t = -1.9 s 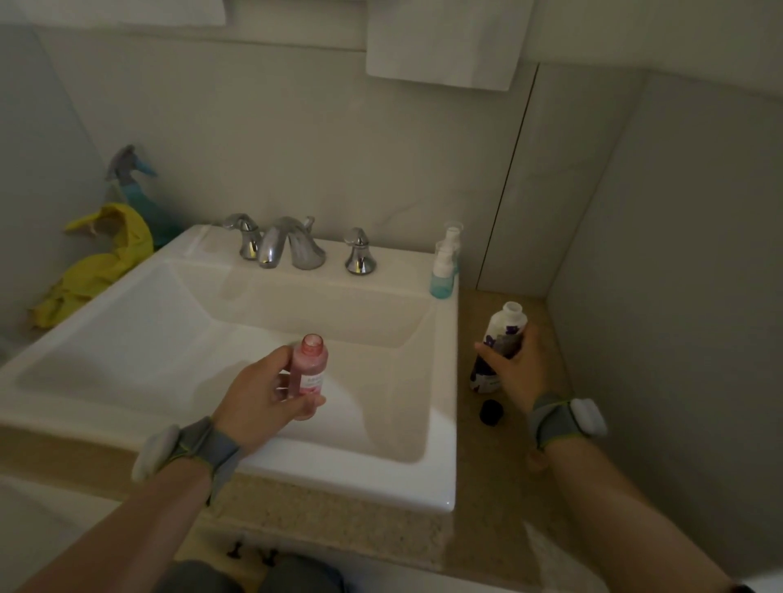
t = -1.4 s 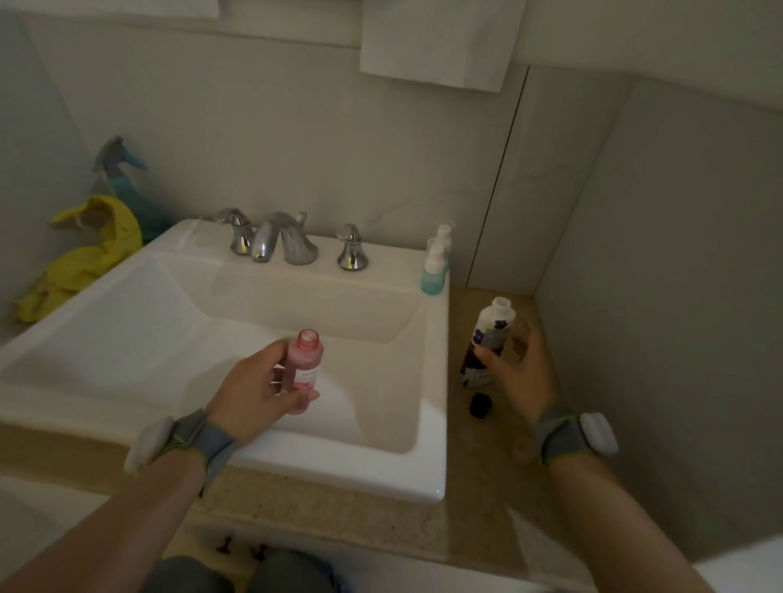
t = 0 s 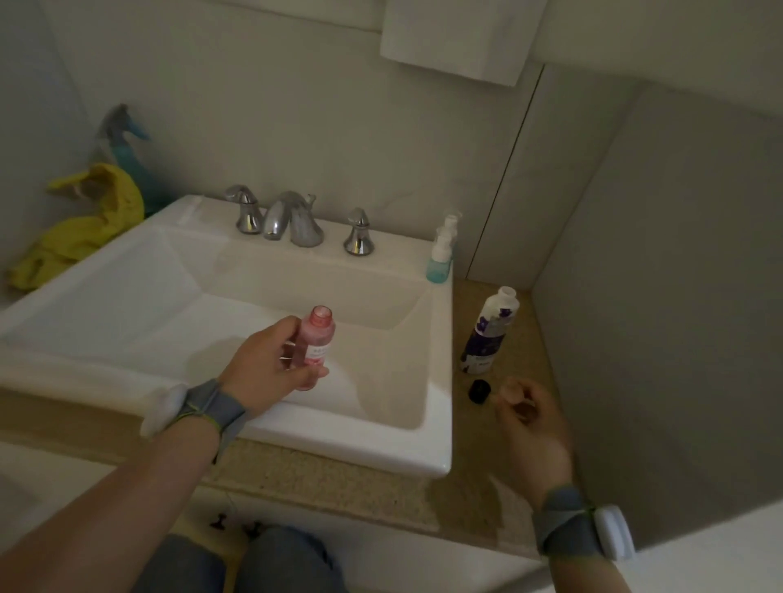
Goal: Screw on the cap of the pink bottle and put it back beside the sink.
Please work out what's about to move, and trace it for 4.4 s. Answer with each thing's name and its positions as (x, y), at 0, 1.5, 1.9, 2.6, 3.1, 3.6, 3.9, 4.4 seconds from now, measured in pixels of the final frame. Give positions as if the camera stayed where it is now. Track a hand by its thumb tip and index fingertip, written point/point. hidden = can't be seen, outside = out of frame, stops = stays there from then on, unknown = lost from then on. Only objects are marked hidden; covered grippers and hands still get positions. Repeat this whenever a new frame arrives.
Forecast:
small peach-pink screw cap: (511, 394) (322, 309) stops
right hand: (497, 396)/(500, 387) (328, 311)/(316, 291) (302, 305)/(341, 296) (309, 292)/(333, 290) (326, 309)/(327, 295) (323, 306)/(326, 297) (330, 299)/(323, 288) (322, 309)/(323, 287)

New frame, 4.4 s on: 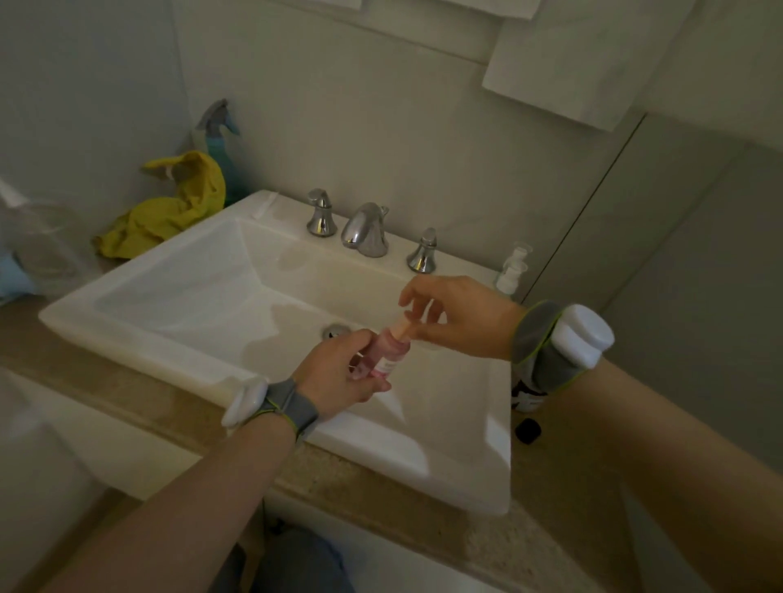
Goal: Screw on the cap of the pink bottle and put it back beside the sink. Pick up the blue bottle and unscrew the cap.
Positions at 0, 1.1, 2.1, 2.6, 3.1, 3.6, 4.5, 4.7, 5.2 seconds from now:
pink bottle: (384, 355) (384, 354) (384, 355) (383, 354) (392, 330) (455, 253) stops
small peach-pink screw cap: (401, 326) (400, 329) (399, 329) (401, 331) (414, 291) (470, 222) (473, 216) stops
left hand: (391, 382)/(380, 356) (391, 382)/(382, 355) (393, 382)/(380, 354) (394, 382)/(382, 357) (407, 350)/(399, 324) (469, 268)/(458, 258) (473, 266)/(454, 255) (463, 287)/(452, 268) (513, 297)/(490, 266)
right hand: (401, 326)/(402, 304) (406, 322)/(398, 306) (400, 320)/(400, 310) (398, 319)/(402, 314) (489, 335)/(485, 342) (493, 345)/(489, 341) (486, 348)/(485, 341) (487, 348)/(485, 342) (492, 348)/(494, 361)

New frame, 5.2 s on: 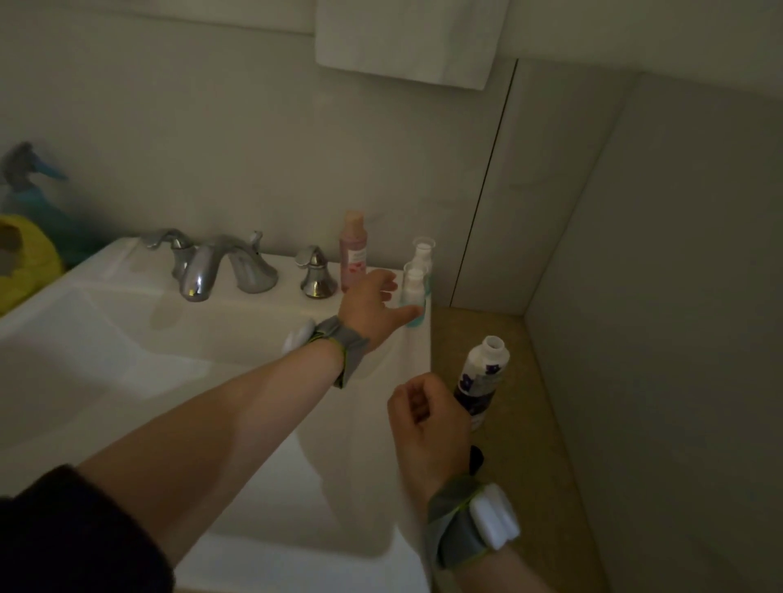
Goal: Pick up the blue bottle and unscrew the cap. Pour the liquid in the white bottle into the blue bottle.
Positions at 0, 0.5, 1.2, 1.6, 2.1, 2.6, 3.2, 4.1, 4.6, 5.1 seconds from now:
small blue bottle: (412, 312) (401, 315) (284, 427) (281, 469) (283, 467) (287, 469) (290, 469) (287, 473) (285, 470) (284, 466)
white pump cap with clear cover: (414, 282) (403, 287) (309, 394) (308, 453) (316, 446) (318, 452) (324, 453) (495, 488) (506, 505) (494, 506)
left hand: (421, 308)/(393, 274) (413, 309)/(400, 296) (325, 428)/(317, 403) (302, 477)/(301, 435) (306, 480)/(298, 436) (308, 482)/(303, 434) (307, 482)/(303, 438) (313, 495)/(304, 451) (316, 490)/(303, 448) (310, 484)/(301, 444)
right hand: (396, 385)/(400, 402) (395, 387)/(399, 402) (371, 405)/(368, 405) (302, 468)/(318, 439) (312, 463)/(299, 424) (285, 466)/(314, 413) (312, 454)/(319, 446) (485, 507)/(493, 480) (484, 521)/(494, 488) (471, 516)/(500, 472)

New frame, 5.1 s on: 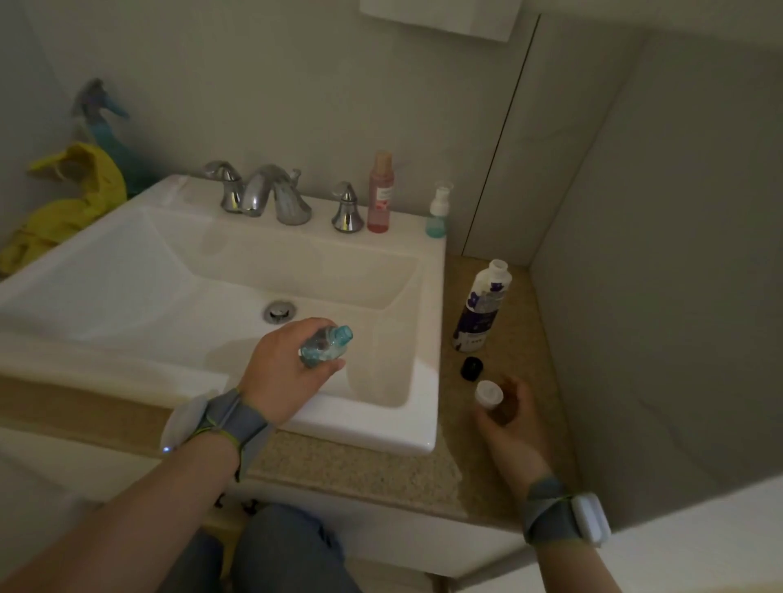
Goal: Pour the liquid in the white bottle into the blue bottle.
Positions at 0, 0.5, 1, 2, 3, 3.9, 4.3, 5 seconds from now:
white bottle with purple label: (482, 307) (483, 305) (483, 303) (374, 295) stops
small blue bottle: (323, 346) (320, 337) (319, 334) (296, 316) (301, 312) stops
left hand: (344, 359)/(337, 330) (351, 345)/(336, 325) (352, 343)/(334, 322) (324, 327)/(296, 304) (322, 326)/(307, 295) stops
right hand: (469, 397)/(495, 370) (464, 304)/(506, 283) (466, 294)/(489, 281) (349, 319)/(345, 264) (358, 319)/(346, 270) (363, 315)/(348, 269) stops

